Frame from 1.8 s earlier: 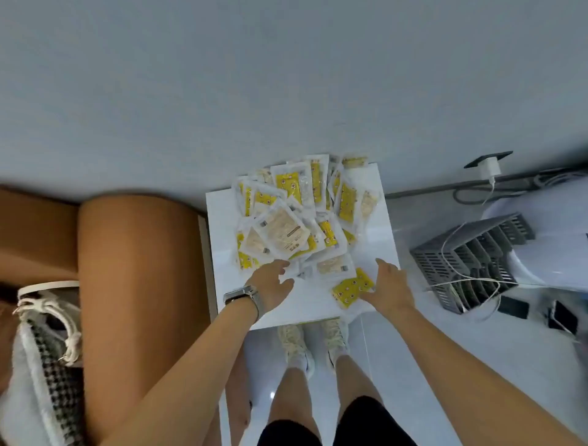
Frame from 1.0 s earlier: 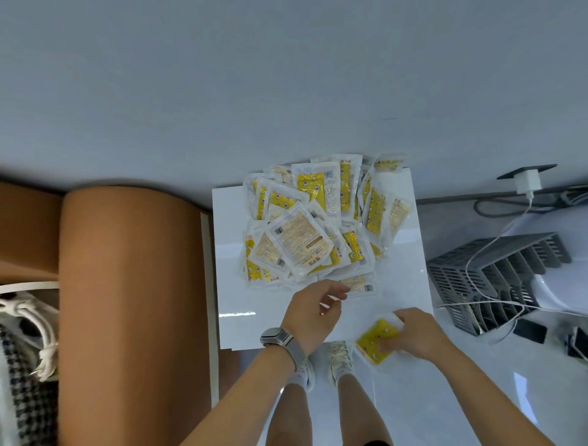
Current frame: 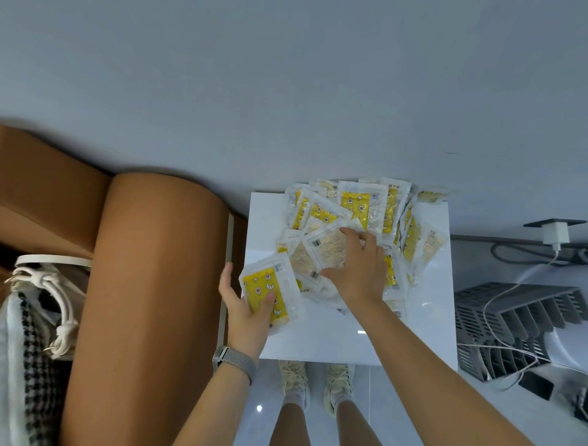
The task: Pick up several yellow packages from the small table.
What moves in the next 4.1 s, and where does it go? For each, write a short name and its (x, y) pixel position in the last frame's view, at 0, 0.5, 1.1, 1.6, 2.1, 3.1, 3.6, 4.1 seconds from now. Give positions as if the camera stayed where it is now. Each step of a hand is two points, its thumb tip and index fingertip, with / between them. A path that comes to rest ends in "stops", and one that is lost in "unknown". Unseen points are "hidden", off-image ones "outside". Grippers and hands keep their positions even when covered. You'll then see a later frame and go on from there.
yellow package in clear wrapper: (271, 292) (273, 282) (297, 262) (210, 274) (179, 294) hidden hidden hidden
stack of packages with printed labels: (333, 248) (340, 253) (312, 276) (213, 290) (187, 306) (287, 286) (338, 294) (339, 283)
bunch of packages with printed labels: (303, 261) (303, 261) (303, 261) (303, 261) (265, 241) (452, 265) (455, 284) (421, 221)
left hand: (273, 294)/(239, 262) (272, 287)/(279, 268) (312, 268)/(312, 263) (214, 278)/(217, 270) (183, 295)/(189, 287) (288, 273)/(292, 267) (345, 283)/(345, 274) (349, 275)/(348, 264)
right hand: (319, 268)/(344, 229) (345, 251)/(346, 243) (337, 277)/(334, 264) (289, 197)/(258, 212) (264, 242)/(237, 222) (445, 249)/(450, 251) (468, 265)/(463, 279) (431, 209)/(420, 222)

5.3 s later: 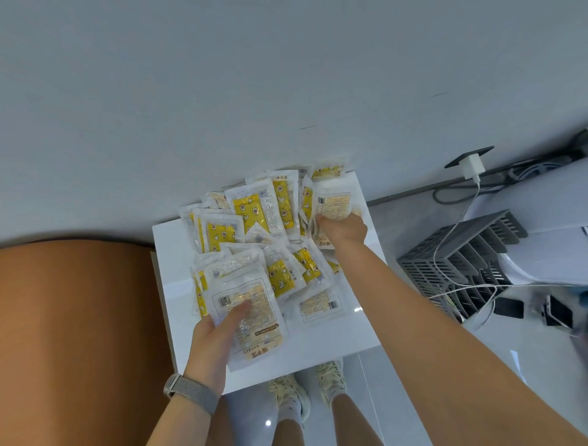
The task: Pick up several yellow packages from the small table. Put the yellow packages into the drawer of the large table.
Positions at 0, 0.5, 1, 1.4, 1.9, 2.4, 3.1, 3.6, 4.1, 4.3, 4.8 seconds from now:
stack of packages with printed labels: (248, 317) (243, 312) (154, 426) hidden hidden hidden hidden hidden outside outside outside
bunch of packages with printed labels: (334, 215) (357, 211) (419, 304) hidden hidden hidden hidden hidden outside outside outside
left hand: (248, 304)/(247, 293) (244, 299)/(243, 289) (141, 414)/(168, 366) unknown
right hand: (316, 209)/(335, 215) (346, 210)/(356, 205) (406, 311)/(412, 263) unknown

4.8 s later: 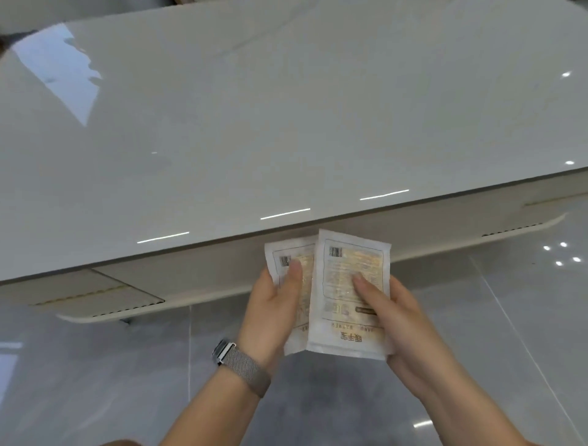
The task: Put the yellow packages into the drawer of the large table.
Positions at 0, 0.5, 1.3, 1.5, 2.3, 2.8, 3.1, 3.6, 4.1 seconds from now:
stack of packages with printed labels: (299, 294) (323, 315) (257, 316) (225, 315) (178, 302) (224, 308) (231, 323) (194, 303) (173, 331)
bunch of packages with printed labels: (349, 294) (327, 315) (257, 316) (225, 315) (178, 302) (224, 308) (231, 323) (194, 303) (173, 331)
white table drawer: (317, 244) (317, 244) (330, 248) (331, 257) (354, 291) (348, 317) stops
left hand: (301, 259)/(312, 258) (320, 267)/(342, 274) (264, 291)/(280, 276) (232, 293)/(250, 277) (175, 273)/(197, 258) (227, 288)/(236, 272) (184, 262)/(236, 289) (166, 337)/(165, 333) (163, 330)/(160, 335)
right hand: (353, 278)/(342, 269) (322, 296)/(328, 268) (327, 255)/(331, 253) (325, 269)/(338, 276) (289, 315)/(338, 325) (264, 275)/(258, 292) (209, 295)/(215, 286) (189, 286)/(180, 291) (169, 316)/(176, 309)

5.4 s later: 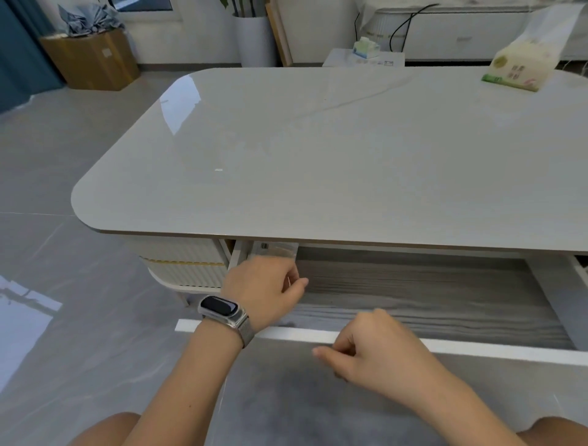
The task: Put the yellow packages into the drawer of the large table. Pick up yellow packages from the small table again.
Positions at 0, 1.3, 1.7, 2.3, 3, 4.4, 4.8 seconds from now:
white table drawer: (404, 313) (315, 266) (352, 190) hidden hidden hidden hidden
left hand: (309, 274)/(295, 283) (301, 256)/(304, 244) (188, 230)/(205, 204) unknown
right hand: (309, 343)/(339, 351) (326, 290)/(325, 264) (282, 234)/(285, 214) unknown

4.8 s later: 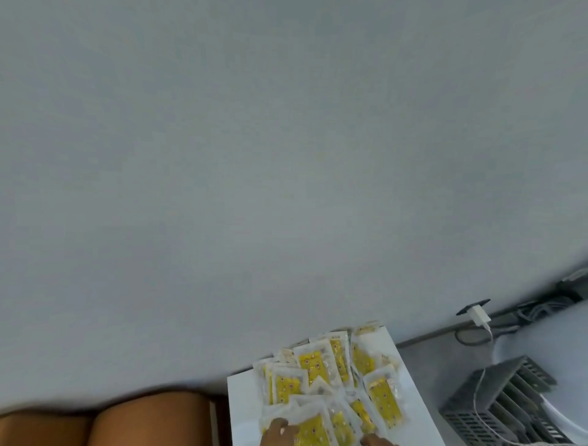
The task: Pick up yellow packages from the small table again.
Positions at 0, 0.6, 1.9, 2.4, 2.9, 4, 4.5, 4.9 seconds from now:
bunch of yellow patterned packages: (310, 429) (316, 434) (288, 439) outside outside outside outside outside
yellow patterned package: hidden hidden (340, 428) outside outside outside outside outside
bunch of yellow patterned packages: hidden hidden (309, 411) (309, 411) (308, 427) (362, 396) outside outside

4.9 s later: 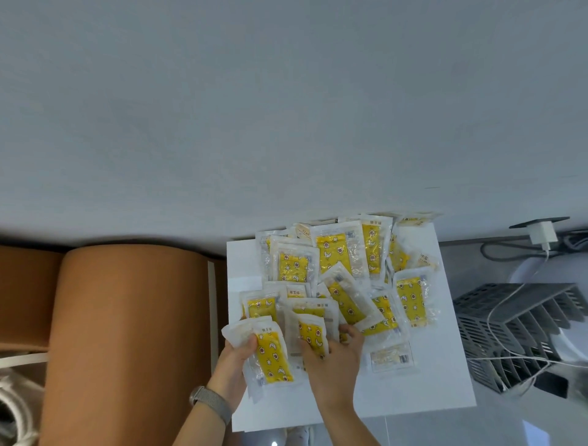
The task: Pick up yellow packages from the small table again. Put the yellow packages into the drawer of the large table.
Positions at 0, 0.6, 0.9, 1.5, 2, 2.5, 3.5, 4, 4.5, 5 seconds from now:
bunch of yellow patterned packages: (265, 356) (262, 353) (252, 350) outside hidden hidden hidden hidden hidden hidden
yellow patterned package: (254, 360) (253, 357) (242, 354) outside hidden hidden hidden hidden hidden hidden
bunch of yellow patterned packages: (311, 338) (342, 336) (369, 347) hidden hidden hidden hidden hidden hidden hidden
left hand: (259, 338)/(264, 324) (264, 335)/(260, 320) (247, 328)/(256, 320) outside unknown
right hand: (298, 340)/(303, 340) (326, 334)/(333, 323) (354, 348)/(389, 306) unknown

